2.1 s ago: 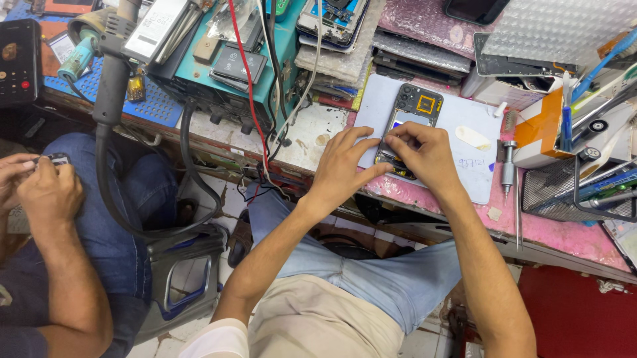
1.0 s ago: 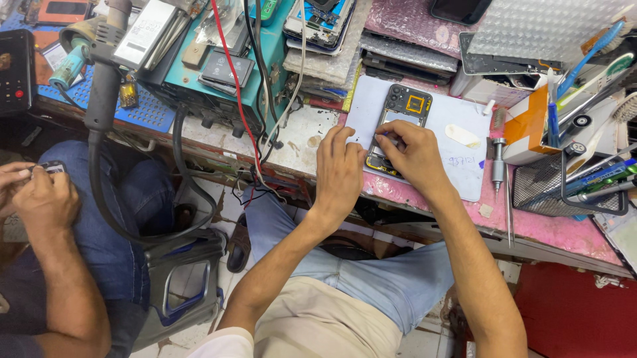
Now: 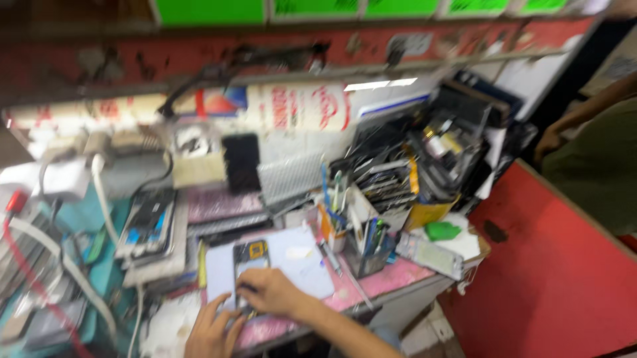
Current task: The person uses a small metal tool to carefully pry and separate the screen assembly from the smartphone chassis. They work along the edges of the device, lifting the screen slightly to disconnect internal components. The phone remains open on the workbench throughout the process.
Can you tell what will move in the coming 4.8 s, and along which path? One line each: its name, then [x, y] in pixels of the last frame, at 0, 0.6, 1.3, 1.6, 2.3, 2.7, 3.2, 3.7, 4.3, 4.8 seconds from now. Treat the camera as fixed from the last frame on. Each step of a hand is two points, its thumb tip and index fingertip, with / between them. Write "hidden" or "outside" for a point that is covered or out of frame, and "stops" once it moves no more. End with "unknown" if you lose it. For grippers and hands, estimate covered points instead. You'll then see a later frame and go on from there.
opened black smartphone: [252, 271] [354, 230] [376, 188] stops
small dark pry tool: [296, 213] [350, 220] [358, 200] [353, 205] [352, 206] [351, 205] [363, 191] [355, 199] stops
left hand: [242, 313]/[238, 305] [335, 263]/[330, 241] [356, 228]/[352, 172] [355, 225]/[355, 172] [355, 225]/[354, 171] [356, 225]/[356, 175] [358, 223]/[354, 192] [346, 206]/[345, 202] [360, 225]/[353, 171] [359, 225]/[351, 173]
right hand: [235, 294]/[235, 288] [349, 227]/[348, 219] [365, 203]/[361, 197] [359, 207]/[356, 202] [358, 208]/[354, 201] [358, 209]/[352, 202] [370, 192]/[367, 193] [361, 203]/[363, 197] [361, 200]/[357, 193] [360, 202]/[357, 195]

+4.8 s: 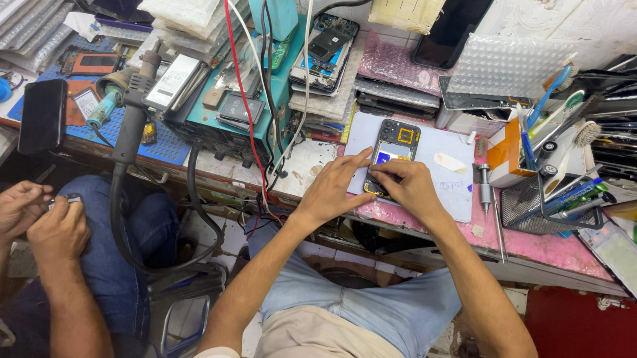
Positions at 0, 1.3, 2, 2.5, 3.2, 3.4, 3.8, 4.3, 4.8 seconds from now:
small dark pry tool: [369, 171] [401, 150] [379, 163] [374, 166] [370, 177] [370, 176] [367, 180] [367, 183] [380, 190]
left hand: [374, 200]/[369, 147] [374, 200]/[366, 185] [374, 201]/[367, 147] [374, 200]/[368, 147] [374, 201]/[371, 149] stops
right hand: [375, 178]/[372, 171] [411, 149]/[412, 155] [382, 167]/[380, 162] [379, 171]/[376, 166] [374, 181]/[374, 176] [376, 179]/[375, 174] [373, 181]/[373, 177] [372, 185]/[369, 180] [387, 191]/[382, 185]

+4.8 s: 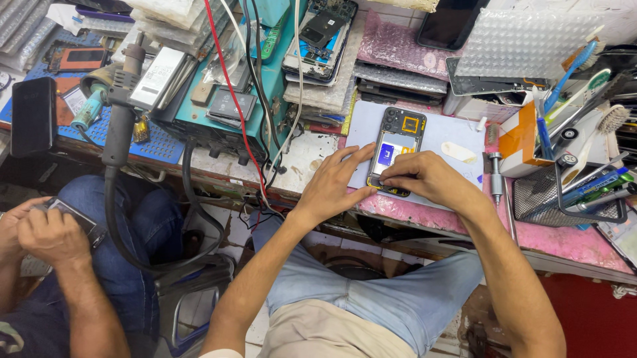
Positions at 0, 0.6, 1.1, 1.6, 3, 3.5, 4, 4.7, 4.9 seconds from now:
opened black smartphone: [397, 151] [406, 145] [399, 147] [397, 147] [412, 173] stops
small dark pry tool: [381, 184] [448, 132] [460, 130] [495, 132] [380, 142] [378, 144] [371, 150] [378, 143] [377, 142]
left hand: [375, 194]/[371, 144] [428, 164]/[403, 106] [408, 163]/[402, 99] [394, 177]/[414, 109] [374, 192]/[363, 111] stops
right hand: [389, 185]/[384, 178] [454, 132]/[456, 129] [469, 129]/[471, 126] [507, 130]/[506, 126] [387, 142]/[386, 136] [382, 141]/[384, 137] [376, 154]/[375, 148] [381, 141]/[381, 138] [380, 140]/[382, 137]

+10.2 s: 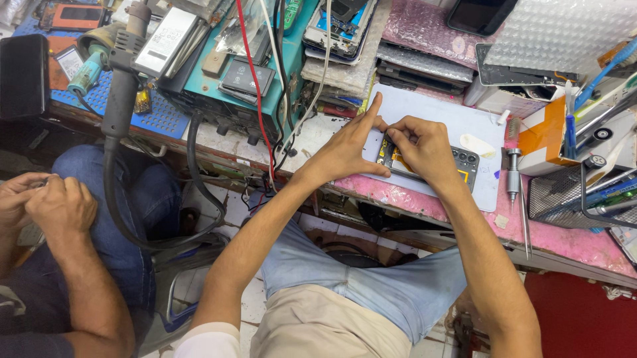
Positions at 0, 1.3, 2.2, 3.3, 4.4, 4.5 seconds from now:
small dark pry tool: [387, 136] [380, 158] [382, 153] [418, 127] [396, 127] [395, 129]
left hand: [388, 178]/[375, 91] [386, 172]/[392, 101] [389, 174]/[395, 105] [395, 175]/[395, 129] [389, 175]/[368, 98] [388, 175]/[366, 98]
right hand: [390, 133]/[390, 133] [385, 158]/[383, 155] [385, 153]/[383, 151] [424, 123]/[424, 109] [404, 131]/[400, 124] [404, 130]/[399, 123]

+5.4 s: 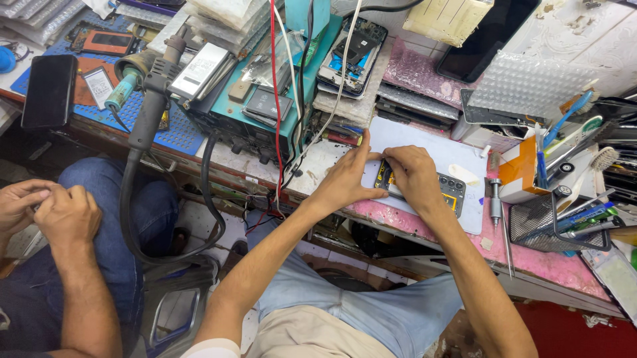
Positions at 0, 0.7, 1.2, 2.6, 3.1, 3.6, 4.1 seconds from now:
small dark pry tool: [385, 157] [383, 176] [383, 172] [378, 178] [378, 182] [380, 183] [376, 176]
left hand: [386, 197]/[360, 127] [384, 195]/[369, 129] [383, 195]/[372, 132] [383, 199]/[375, 134] stops
right hand: [388, 159]/[387, 153] [385, 178]/[387, 169] [386, 170]/[389, 174] [381, 176]/[383, 179] [384, 183]/[381, 178] [386, 185]/[383, 179] [381, 179]/[379, 172]

